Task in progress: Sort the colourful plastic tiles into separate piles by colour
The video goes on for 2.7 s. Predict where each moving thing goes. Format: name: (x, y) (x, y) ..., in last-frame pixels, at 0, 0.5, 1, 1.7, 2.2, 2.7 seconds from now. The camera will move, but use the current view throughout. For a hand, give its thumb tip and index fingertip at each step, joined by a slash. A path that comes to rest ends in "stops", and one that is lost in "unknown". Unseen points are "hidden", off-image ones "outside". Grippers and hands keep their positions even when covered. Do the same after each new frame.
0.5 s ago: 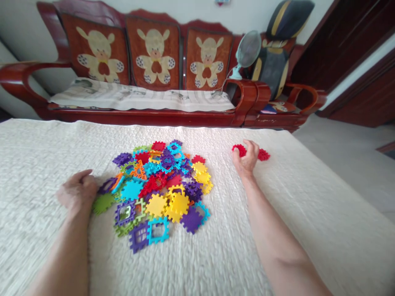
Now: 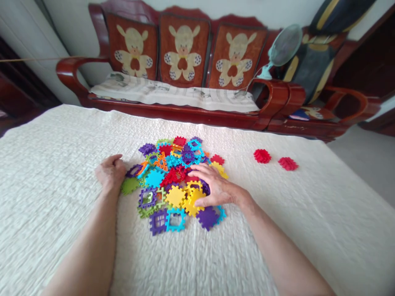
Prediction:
right hand: (195, 204)/(188, 177) (179, 205)/(168, 188) (187, 184)/(181, 178) (185, 185)/(180, 181) (186, 178)/(184, 174) (180, 182)/(180, 169)

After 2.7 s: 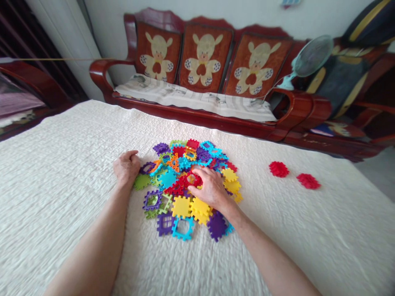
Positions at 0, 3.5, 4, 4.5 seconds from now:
red open-frame tile: (194, 180) (282, 167) stops
right hand: (190, 185)/(192, 172) (281, 170)/(288, 166) (279, 170)/(286, 166) (281, 169)/(291, 164)

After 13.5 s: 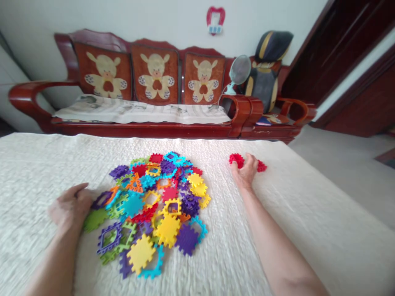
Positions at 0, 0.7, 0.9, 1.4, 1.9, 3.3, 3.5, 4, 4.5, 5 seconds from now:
solid red tile: (196, 171) (196, 171) (196, 171) (196, 171) (196, 171) (196, 171) (196, 171) (195, 171) (202, 166) (202, 165)
right hand: (234, 162)/(244, 153) (217, 169)/(214, 168) (217, 170)/(214, 169) (216, 169)/(214, 169) (217, 170)/(215, 170) (157, 190)/(159, 175) (170, 185)/(166, 174) (195, 174)/(199, 170) (208, 162)/(206, 162) (201, 165)/(207, 159)

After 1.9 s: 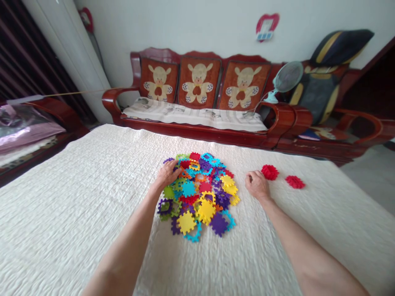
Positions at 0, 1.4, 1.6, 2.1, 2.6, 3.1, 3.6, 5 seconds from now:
solid red tile: (228, 173) (228, 173) (228, 173) (228, 174) (236, 170) (236, 170) (237, 169) (274, 169)
left hand: (181, 168)/(181, 162) (167, 168)/(170, 165) stops
right hand: (249, 177)/(246, 177) (198, 181)/(199, 171) (209, 180)/(207, 171) (227, 176)/(231, 174) (241, 168)/(239, 168) (234, 169)/(240, 165) (235, 171)/(240, 163) (273, 172)/(281, 166)

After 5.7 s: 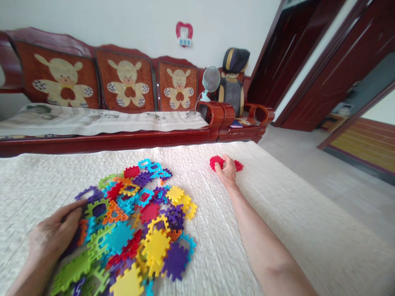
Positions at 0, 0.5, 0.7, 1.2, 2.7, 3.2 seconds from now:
solid red tile: (115, 191) (115, 191) (115, 191) (115, 191) (181, 187) (180, 186)
right hand: (216, 163)/(221, 155) (205, 167)/(205, 160) (181, 181)/(177, 179) (134, 197)/(131, 185) (187, 187)/(181, 178) (185, 192)/(180, 183)

